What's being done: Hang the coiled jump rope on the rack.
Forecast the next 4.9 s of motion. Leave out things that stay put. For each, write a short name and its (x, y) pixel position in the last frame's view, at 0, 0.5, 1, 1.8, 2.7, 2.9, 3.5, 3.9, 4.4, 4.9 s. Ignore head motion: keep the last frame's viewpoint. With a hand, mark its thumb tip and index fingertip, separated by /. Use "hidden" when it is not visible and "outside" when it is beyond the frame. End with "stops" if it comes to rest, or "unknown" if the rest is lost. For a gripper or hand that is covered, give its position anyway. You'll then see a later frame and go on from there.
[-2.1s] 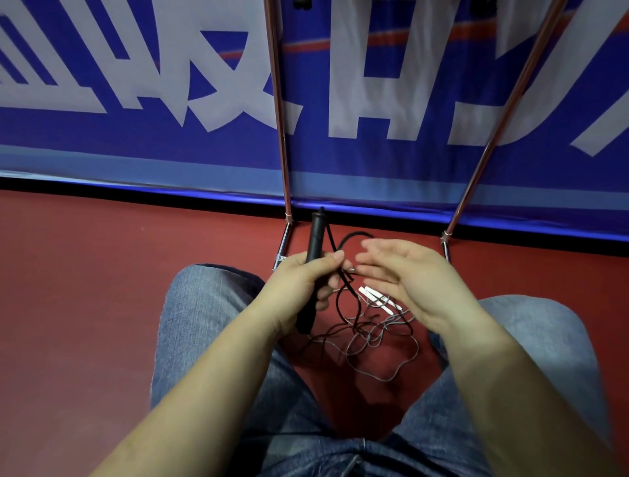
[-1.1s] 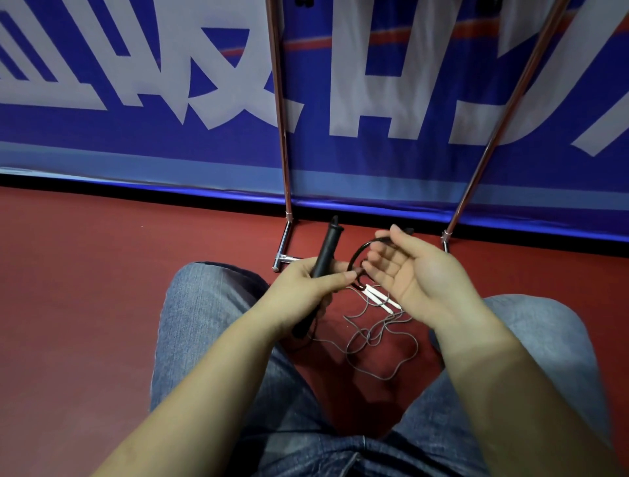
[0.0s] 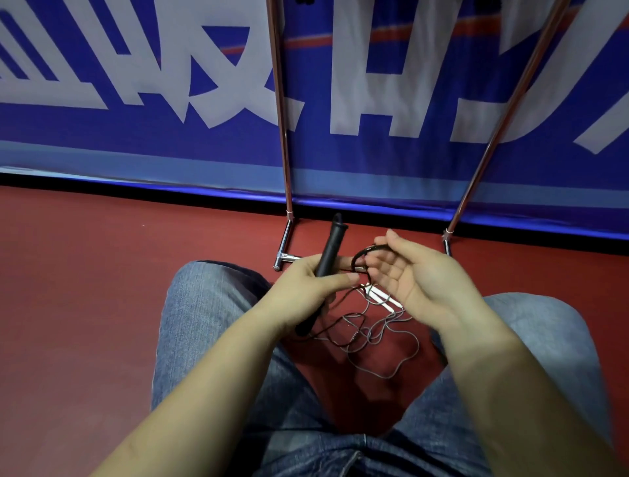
black jump rope: (322, 275) (311, 268) (303, 272) (300, 263) (304, 272) (301, 266) (319, 272) (312, 272) (318, 286) (339, 300)
left hand: (357, 276)/(361, 267) (338, 246)/(347, 254) (336, 262)/(345, 252) (325, 231)/(338, 240) (332, 245)/(345, 256) (324, 232)/(337, 241) (352, 267)/(347, 274) (336, 245)/(348, 259) (337, 256)/(350, 258) (367, 292)/(377, 304)
right hand: (385, 230)/(376, 239) (340, 289)/(343, 274) (363, 248)/(356, 263) (337, 289)/(338, 299) (346, 271)/(344, 259) (341, 293)/(349, 303) (390, 225)/(381, 230) (342, 293)/(340, 284) (358, 258)/(360, 265) (376, 236)/(378, 243)

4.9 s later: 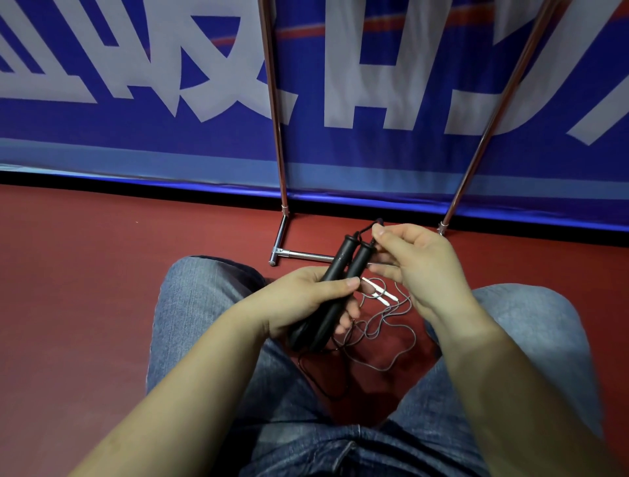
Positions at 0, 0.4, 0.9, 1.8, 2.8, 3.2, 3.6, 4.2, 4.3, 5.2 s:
black jump rope: (332, 292) (334, 296) (362, 274) (291, 221) (342, 259) (340, 250) (360, 220) (355, 207) (355, 208) (355, 279)
left hand: (360, 283)/(371, 296) (371, 285)/(386, 299) (365, 307)/(378, 303) (302, 204)/(319, 210) (334, 293)/(354, 292) (328, 248)/(362, 270) (347, 236)/(335, 223) (317, 196)/(330, 192) (313, 192)/(330, 194) (331, 229)/(351, 239)
right hand: (369, 227)/(371, 234) (375, 214)/(369, 242) (410, 203)/(400, 226) (334, 255)/(332, 288) (333, 221)/(323, 238) (340, 207)/(334, 219) (386, 174)/(372, 187) (357, 202)/(338, 256) (331, 227)/(328, 271) (325, 234)/(346, 260)

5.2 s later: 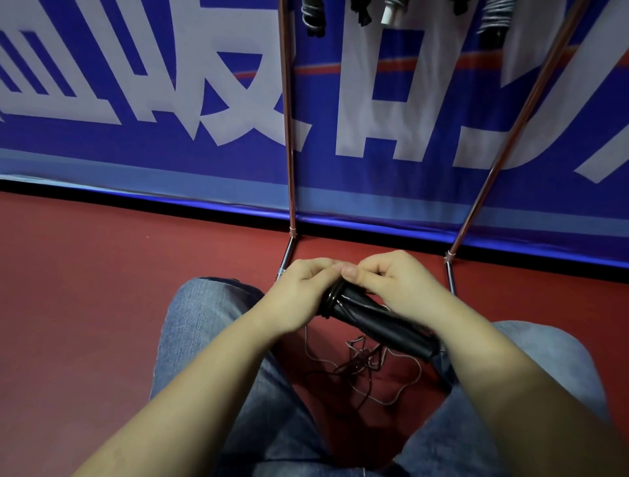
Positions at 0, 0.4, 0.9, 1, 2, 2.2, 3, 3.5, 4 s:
black jump rope: (366, 315) (381, 294) (352, 267) (348, 269) (368, 307) (373, 293) (339, 311) (375, 308) (351, 274)
left hand: (344, 264)/(362, 273) (336, 255)/(368, 281) (308, 238)/(332, 259) (306, 236)/(323, 258) (342, 256)/(364, 276) (334, 254)/(355, 269) (332, 262)/(331, 285) (360, 251)/(370, 271) (315, 234)/(333, 254)
right hand: (337, 268)/(358, 295) (346, 253)/(348, 280) (321, 287)/(324, 316) (317, 300)/(331, 320) (354, 289)/(336, 299) (346, 287)/(344, 316) (328, 302)/(350, 300) (374, 264)/(357, 304) (343, 289)/(328, 315)

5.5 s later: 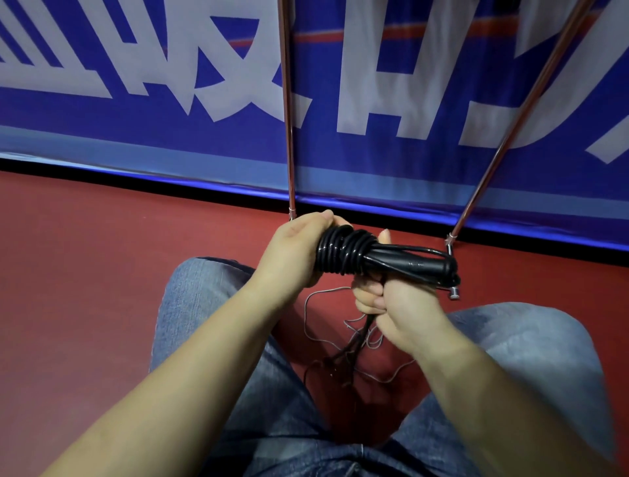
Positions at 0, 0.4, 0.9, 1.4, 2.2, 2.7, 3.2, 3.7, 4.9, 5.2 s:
black jump rope: (370, 256) (347, 251) (345, 266) (354, 280) (324, 248) (333, 270) (339, 244) (330, 253) (335, 281) (338, 251)
left hand: (328, 212)/(348, 235) (314, 209)/(332, 230) (322, 220)/(332, 238) (333, 227)/(348, 250) (291, 205)/(304, 221) (310, 213)/(319, 237) (298, 201)/(317, 224) (290, 214)/(309, 231) (316, 228)/(327, 250) (305, 224)/(303, 253)
right hand: (369, 230)/(367, 272) (353, 268)/(334, 291) (364, 254)/(367, 256) (372, 259)/(375, 304) (337, 283)/(342, 300) (355, 265)/(376, 286) (359, 226)/(359, 267) (343, 275)/(331, 298) (380, 287)/(361, 314) (361, 240)/(376, 266)

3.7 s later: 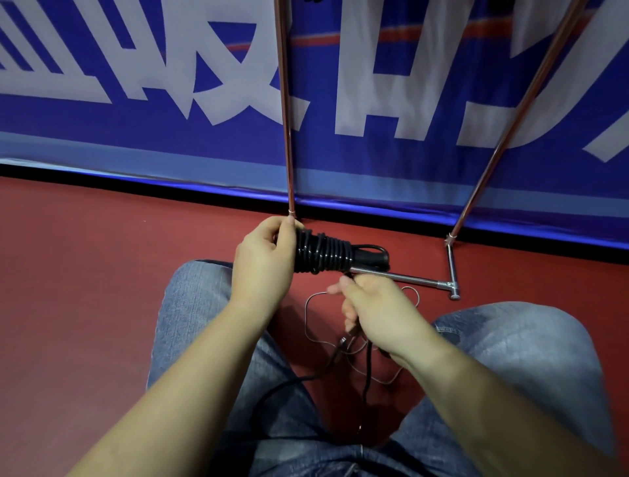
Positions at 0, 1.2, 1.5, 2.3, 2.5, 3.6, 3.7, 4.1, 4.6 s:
black jump rope: (327, 254) (331, 282) (335, 251) (331, 255) (325, 253) (323, 281) (317, 274) (297, 259) (272, 261)
left hand: (287, 216)/(306, 233) (312, 229)/(324, 251) (302, 225)/(300, 254) (284, 226)/(306, 237) (281, 228)/(296, 225) (353, 261)/(354, 251) (343, 249)/(347, 248) (312, 228)/(314, 242) (285, 225)/(290, 237)
right hand: (340, 276)/(329, 298) (375, 287)/(358, 314) (358, 240)/(372, 266) (358, 236)/(342, 271) (355, 244)/(356, 281) (350, 275)/(364, 287) (353, 277)/(364, 291) (363, 275)/(356, 286) (407, 280)/(393, 294)

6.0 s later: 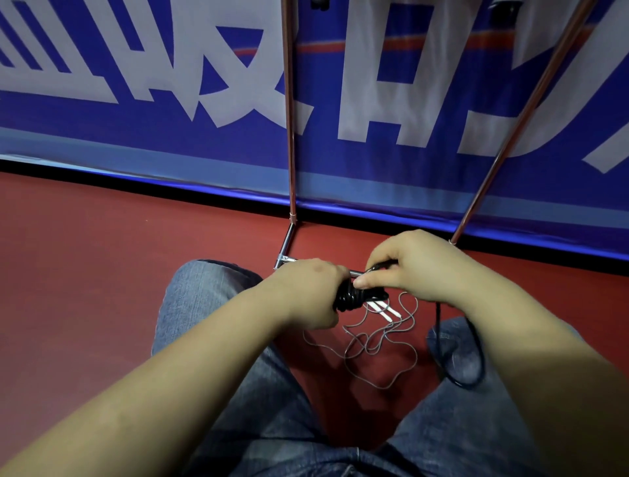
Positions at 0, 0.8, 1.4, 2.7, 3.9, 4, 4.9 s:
black jump rope: (344, 295) (342, 290) (320, 274) (333, 276) (343, 279) (343, 281) (330, 302)
left hand: (335, 304)/(345, 287) (343, 302)/(353, 274) (318, 278)/(315, 260) (340, 284)/(333, 273) (369, 294)/(351, 281) (371, 297)/(349, 284) (369, 255)/(376, 298)
right hand: (348, 282)/(366, 282) (357, 257)/(369, 284) (333, 290)/(338, 307) (350, 255)/(343, 282) (355, 252)/(351, 258) (352, 257)/(352, 266) (341, 267)/(340, 269)

